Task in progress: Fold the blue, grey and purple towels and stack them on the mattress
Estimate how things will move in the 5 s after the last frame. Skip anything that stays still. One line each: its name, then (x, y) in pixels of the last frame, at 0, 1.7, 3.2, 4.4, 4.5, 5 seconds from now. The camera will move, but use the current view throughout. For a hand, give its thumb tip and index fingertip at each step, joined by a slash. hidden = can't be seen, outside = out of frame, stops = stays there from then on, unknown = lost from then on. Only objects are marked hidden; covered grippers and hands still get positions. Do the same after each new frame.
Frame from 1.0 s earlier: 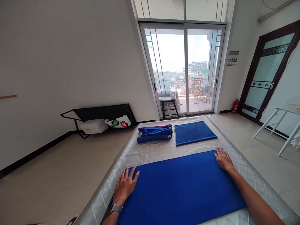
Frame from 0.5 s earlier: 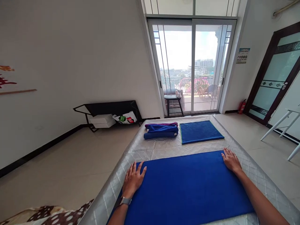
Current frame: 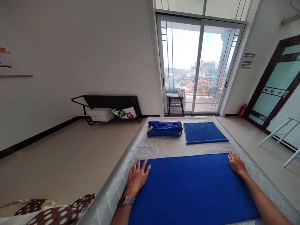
blue towel with white tag: (192, 187) (183, 187) (160, 192) (177, 186) (181, 190) (227, 179)
left hand: (148, 167)/(145, 160) (259, 206)/(257, 205) outside (99, 181)/(100, 173) (105, 177)/(106, 170) (190, 224)/(185, 213)
right hand: (228, 155)/(226, 150) (228, 151)/(229, 154) (137, 163)/(136, 163) (211, 139)/(206, 136) (215, 140)/(210, 137) (249, 132)/(241, 134)

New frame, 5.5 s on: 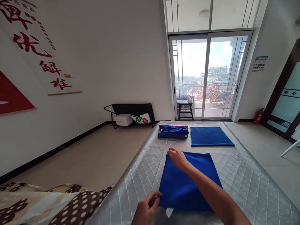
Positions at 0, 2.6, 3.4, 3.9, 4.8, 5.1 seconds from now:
blue towel with white tag: (188, 180) (179, 186) (181, 185) (182, 186) stops
left hand: (159, 196)/(163, 198) (144, 204)/(146, 202) (160, 196)/(155, 181) (162, 191)/(158, 179) (165, 168)/(162, 160) (166, 168)/(163, 160)
right hand: (172, 154)/(167, 155) (198, 202)/(201, 188) (199, 203)/(201, 188) (196, 172)/(198, 163) (196, 169)/(199, 161) (195, 163)/(197, 156)

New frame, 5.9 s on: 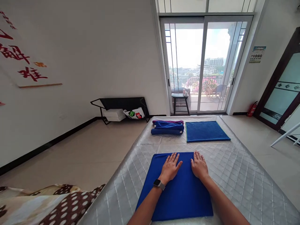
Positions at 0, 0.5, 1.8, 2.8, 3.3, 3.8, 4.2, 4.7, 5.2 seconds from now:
left hand: (180, 162)/(178, 154) (163, 160)/(159, 153) (166, 160)/(162, 153) (178, 159)/(175, 152) (174, 162)/(173, 155) (164, 162)/(162, 154) (164, 162)/(162, 154) (176, 159)/(174, 153) (171, 162)/(172, 154)

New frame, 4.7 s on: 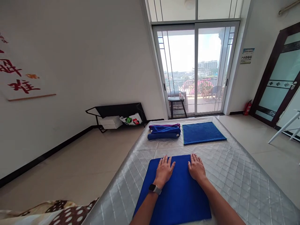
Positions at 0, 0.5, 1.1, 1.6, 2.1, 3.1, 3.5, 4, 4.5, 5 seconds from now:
left hand: (174, 163)/(171, 157) (169, 166)/(169, 158) (161, 165)/(159, 158) (183, 165)/(183, 159) (167, 166)/(164, 158) (159, 166)/(154, 159) (193, 171)/(192, 161) (162, 173)/(158, 164) (163, 173)/(158, 164) (160, 172)/(156, 164)
right hand: (189, 161)/(190, 153) (189, 161)/(190, 153) (189, 161)/(191, 153) (189, 162)/(191, 154) (189, 161)/(191, 153) (190, 167)/(192, 158) (190, 169)/(191, 159) (190, 167)/(192, 158) (190, 168)/(193, 159) (190, 172)/(192, 162)

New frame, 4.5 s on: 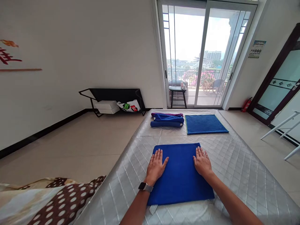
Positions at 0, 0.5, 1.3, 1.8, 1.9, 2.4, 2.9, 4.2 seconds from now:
left hand: (167, 158)/(161, 150) (164, 158)/(160, 150) (177, 161)/(175, 152) (171, 159)/(166, 150) (171, 159)/(166, 150) (162, 156)/(157, 149) (187, 158)/(186, 149) (161, 151)/(157, 146)
right hand: (194, 156)/(196, 148) (194, 159)/(195, 151) (194, 159)/(195, 151) (194, 159)/(195, 151) (193, 156)/(195, 148) (192, 150)/(195, 144) stops

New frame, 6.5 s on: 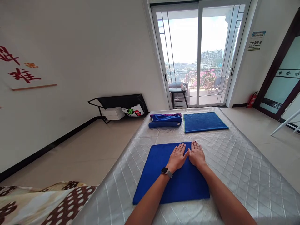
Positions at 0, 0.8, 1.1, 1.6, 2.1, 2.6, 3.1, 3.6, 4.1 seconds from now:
left hand: (188, 152)/(186, 145) (164, 151)/(160, 144) (164, 150)/(160, 144) (178, 160)/(177, 151) (151, 178)/(149, 164) (158, 180)/(155, 165) (186, 181)/(185, 165) (153, 186)/(149, 171) (153, 185)/(149, 171)
right hand: (189, 149)/(192, 141) (189, 148)/(193, 141) (190, 151)/(193, 144) (190, 159)/(194, 150) (190, 159)/(194, 150) (192, 175)/(194, 163) (191, 178)/(195, 165) (191, 178)/(195, 165) (188, 157)/(194, 148)

